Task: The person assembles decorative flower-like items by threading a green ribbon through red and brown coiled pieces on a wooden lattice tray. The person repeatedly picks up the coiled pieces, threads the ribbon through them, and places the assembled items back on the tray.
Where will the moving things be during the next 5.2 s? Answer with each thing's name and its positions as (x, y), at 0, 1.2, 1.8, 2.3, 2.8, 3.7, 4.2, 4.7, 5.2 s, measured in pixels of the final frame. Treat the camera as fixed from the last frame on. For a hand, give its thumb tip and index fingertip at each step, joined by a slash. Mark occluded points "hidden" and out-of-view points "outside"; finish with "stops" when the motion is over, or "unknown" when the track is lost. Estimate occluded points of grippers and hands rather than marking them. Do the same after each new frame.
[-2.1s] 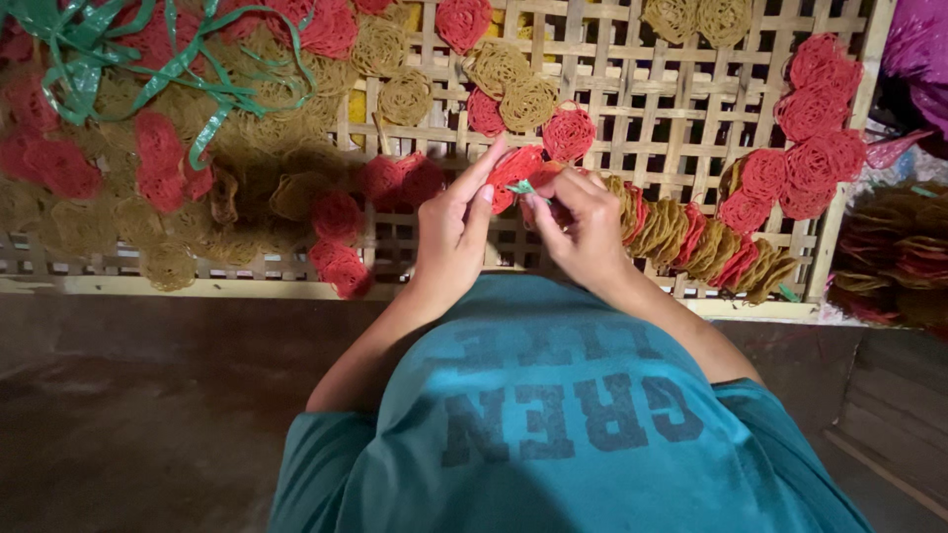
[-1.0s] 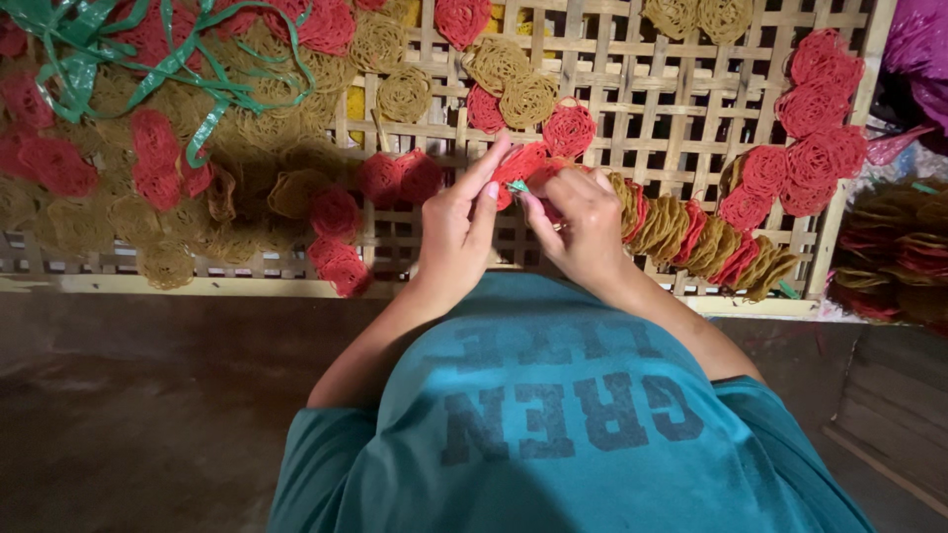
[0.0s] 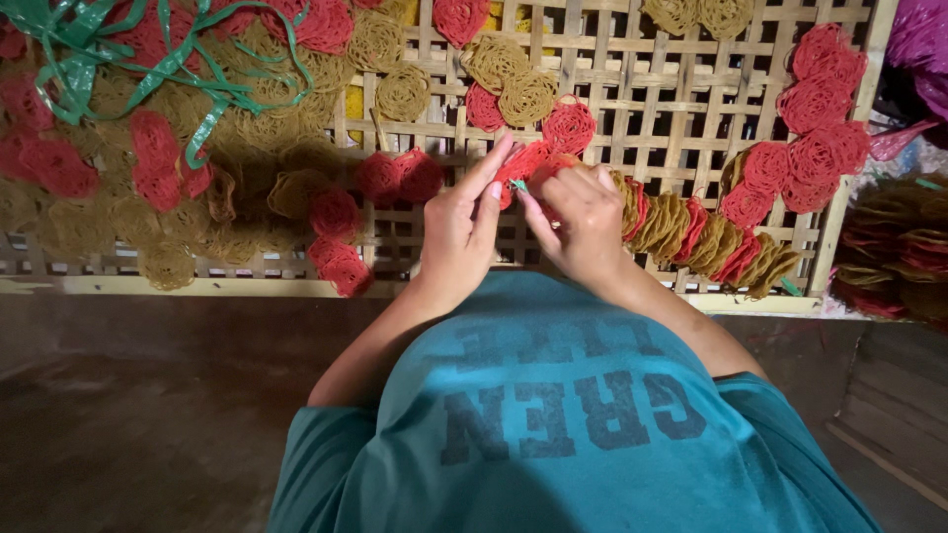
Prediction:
string of red and brown coils on green ribbon: (674, 230) (678, 240) (675, 246) (686, 256) (681, 265) (664, 243) (663, 241) (666, 239) (670, 235)
red coiled piece: (520, 167) (530, 198) (535, 219) (575, 197) (573, 193) (538, 199) (533, 205) hidden hidden
red coiled piece: hidden hidden hidden hidden hidden (437, 153) (450, 140) (475, 136) (496, 152)
left hand: (500, 183)/(507, 134) (521, 194)/(513, 186) (512, 184)/(477, 180) (410, 97)/(403, 73) outside (392, 68)/(362, 25) (451, 139)/(443, 110) (459, 143)/(449, 133) (487, 163)/(477, 150)
right hand: (524, 198)/(543, 198) (540, 212)/(540, 178) (529, 214)/(532, 180) (617, 187)/(600, 183) (610, 183)/(593, 179) (550, 175)/(541, 170) (530, 178)/(522, 163) (528, 163)/(530, 155) (521, 168)/(525, 158)

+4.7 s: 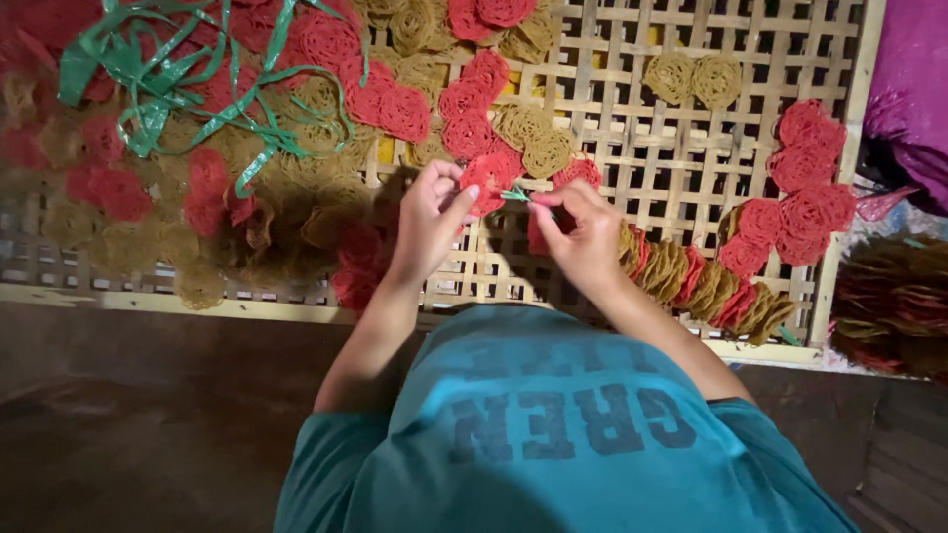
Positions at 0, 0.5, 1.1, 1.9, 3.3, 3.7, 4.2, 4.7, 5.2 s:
string of red and brown coils on green ribbon: (667, 269) (670, 266) (669, 265) (671, 267) (675, 235) (678, 222) (613, 199) (609, 204) (599, 186)
red coiled piece: (487, 182) (507, 195) (506, 196) (507, 201) (577, 188) (600, 190) hidden hidden hidden
left hand: (474, 189)/(464, 181) (499, 206)/(490, 194) (495, 201)/(488, 195) (495, 202)/(488, 195) (523, 166)/(528, 159) (528, 167)/(547, 154) (444, 119)/(453, 115) (403, 128)/(414, 128) (405, 137)/(417, 138)
right hand: (536, 205)/(537, 198) (530, 209)/(533, 200) (533, 210)/(537, 200) (529, 215)/(533, 203) (544, 194)/(556, 163) (571, 174)/(572, 161) (741, 278)/(753, 271) (809, 236)/(807, 238) (791, 205)/(791, 201)

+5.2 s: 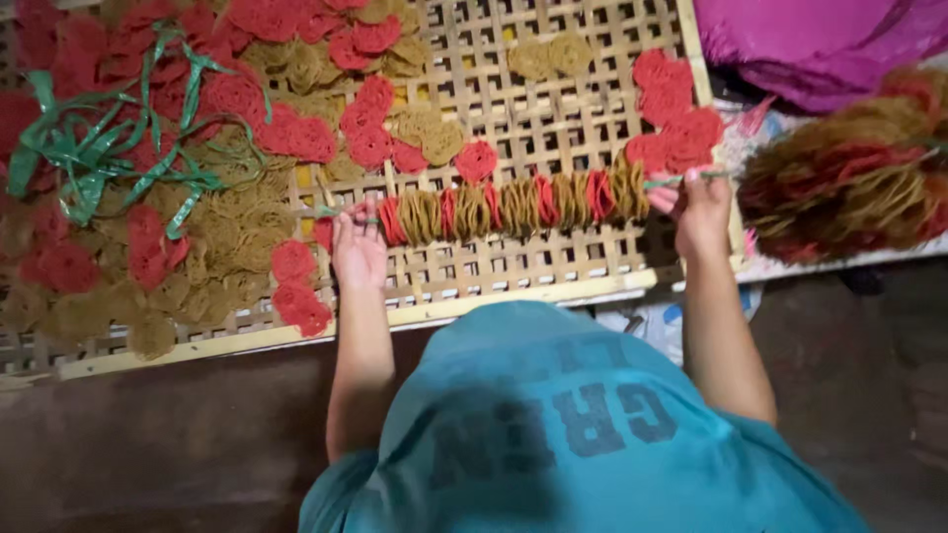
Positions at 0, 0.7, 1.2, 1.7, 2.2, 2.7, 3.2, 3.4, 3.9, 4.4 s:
string of red and brown coils on green ribbon: (512, 206) (490, 245) (485, 244) (508, 243) (486, 241) (483, 216) (483, 233) (488, 226) (492, 225) (488, 237)
left hand: (338, 214)/(349, 212) (511, 201)/(515, 211) (506, 194)/(513, 204) (505, 211)/(524, 209) (509, 195)/(519, 193) (462, 171)/(465, 169) (442, 199)/(447, 190) (430, 195)/(435, 185) (427, 176)/(444, 177) (489, 195)/(498, 195)
right hand: (689, 170)/(690, 167) (521, 175)/(522, 168) (519, 205)/(513, 183) (519, 180)/(525, 172) (512, 223)/(514, 207) (523, 259)/(510, 244) (558, 223)/(560, 222) (577, 212)/(580, 212) (568, 194)/(570, 195) (528, 178)/(533, 178)

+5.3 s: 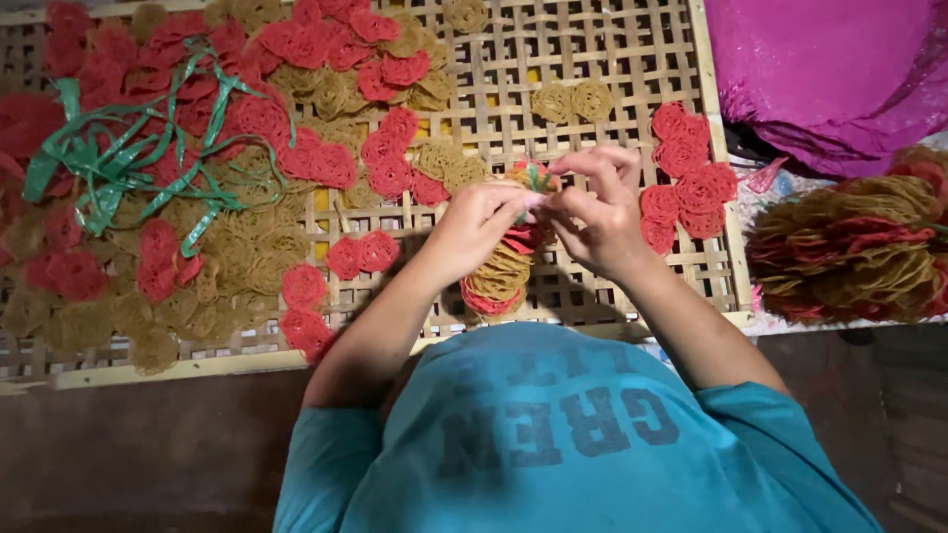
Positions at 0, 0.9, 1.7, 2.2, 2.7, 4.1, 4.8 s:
string of red and brown coils on green ribbon: (505, 252) (504, 259) (501, 258) (497, 243) (495, 229) (466, 229) (513, 224)
left hand: (530, 208)/(540, 202) (522, 227)/(528, 217) (494, 234)/(507, 224) (507, 208)/(518, 197) (453, 180)/(443, 171) (406, 185)/(470, 186) (426, 171)/(489, 169)
right hand: (533, 210)/(550, 204) (537, 247)/(541, 217) (535, 238)/(535, 205) (524, 239)/(533, 210) (550, 228)/(559, 233) (529, 218)/(565, 151) (545, 225)/(565, 144)

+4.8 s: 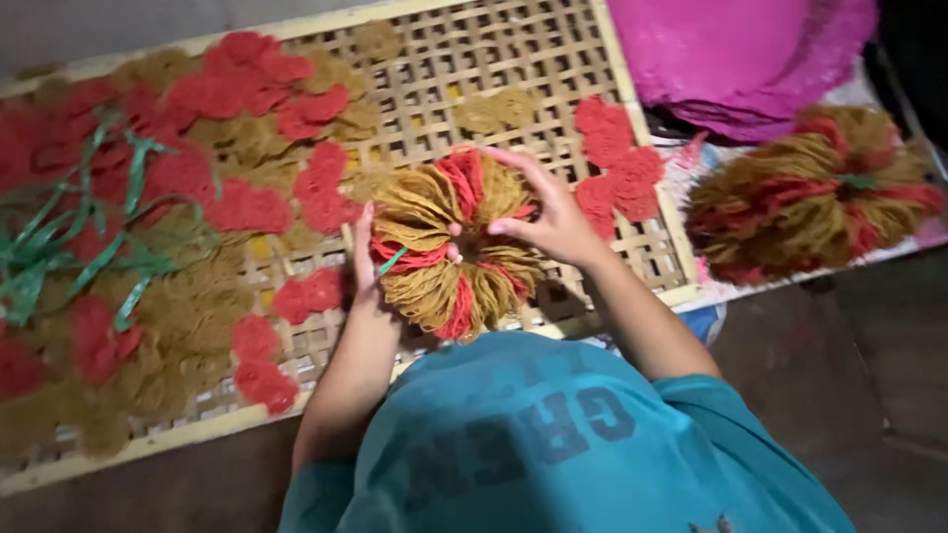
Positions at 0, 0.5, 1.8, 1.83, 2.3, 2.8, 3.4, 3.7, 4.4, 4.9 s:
string of red and brown coils on green ribbon: (456, 243) (483, 236) (716, 125) (718, 118) (820, 161) stops
large cluster of red coiled pieces: (619, 187) (619, 187) (619, 187) (619, 187) (619, 187) (619, 187) (619, 187) (597, 163) (444, 193) (383, 247)
small cluster of red coiled pieces: (603, 130) (603, 130) (603, 130) (603, 130) (603, 130) (603, 130) (603, 130) (603, 130) (603, 130) (566, 160)
left hand: (366, 207)/(428, 193) (445, 172)/(501, 145) (627, 87)/(641, 60) (622, 80)/(632, 55) (729, 40)/outside (755, 83)/(776, 31) (482, 279)/(479, 242) (486, 281)/(479, 244) (514, 268)/(477, 221) (499, 263)/(493, 226)
right hand: (491, 236)/(494, 156) (599, 202)/(594, 170) (849, 124)/(883, 69) (881, 123)/(898, 67) (918, 88)/outside (928, 36)/outside (585, 251)/(590, 236) (597, 192)/(638, 172) (448, 200)/(446, 165) (545, 142)/(559, 128)

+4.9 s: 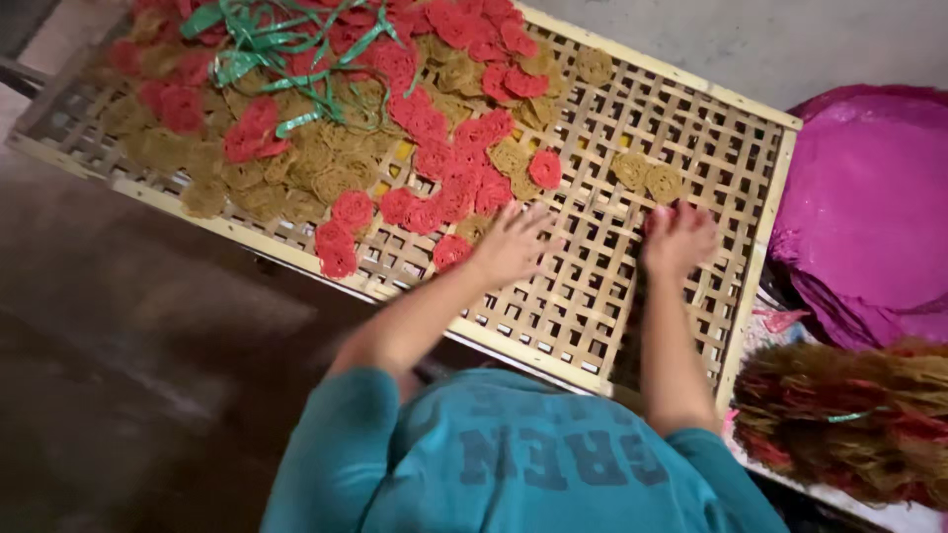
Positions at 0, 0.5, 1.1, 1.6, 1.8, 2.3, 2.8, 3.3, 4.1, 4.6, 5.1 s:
tangle of green ribbons: (281, 41) (281, 41) (333, 54) (535, 88) (702, 150) (696, 244) (671, 242) (671, 242) (671, 242) (671, 242) hidden
single green ribbon: hidden hidden hidden hidden (492, 176) (560, 225) (559, 218) (751, 245) (605, 41) outside (396, 56)
small cluster of red coiled pieces: (670, 219) (468, 75) hidden hidden hidden hidden hidden hidden hidden hidden hidden
left hand: (546, 271)/(564, 239) (442, 183)/(451, 169) (325, 92)/(314, 14) (313, 37)/(326, 30) (350, 56)/(363, 52) (521, 233)/(554, 193) (524, 200)/(553, 198) (586, 156)/(594, 155) (575, 52)/(577, 47) outside (374, 177)/(383, 196)
right hand: (658, 208)/(679, 207) (476, 133)/(491, 115) (376, 77)/(403, 24) (521, 100)/(530, 99) (711, 183)/(732, 174) (691, 290)/(726, 269) (582, 258)/(579, 265) (851, 192)/(849, 205) (615, 77)/(630, 82) outside outside/(433, 17)

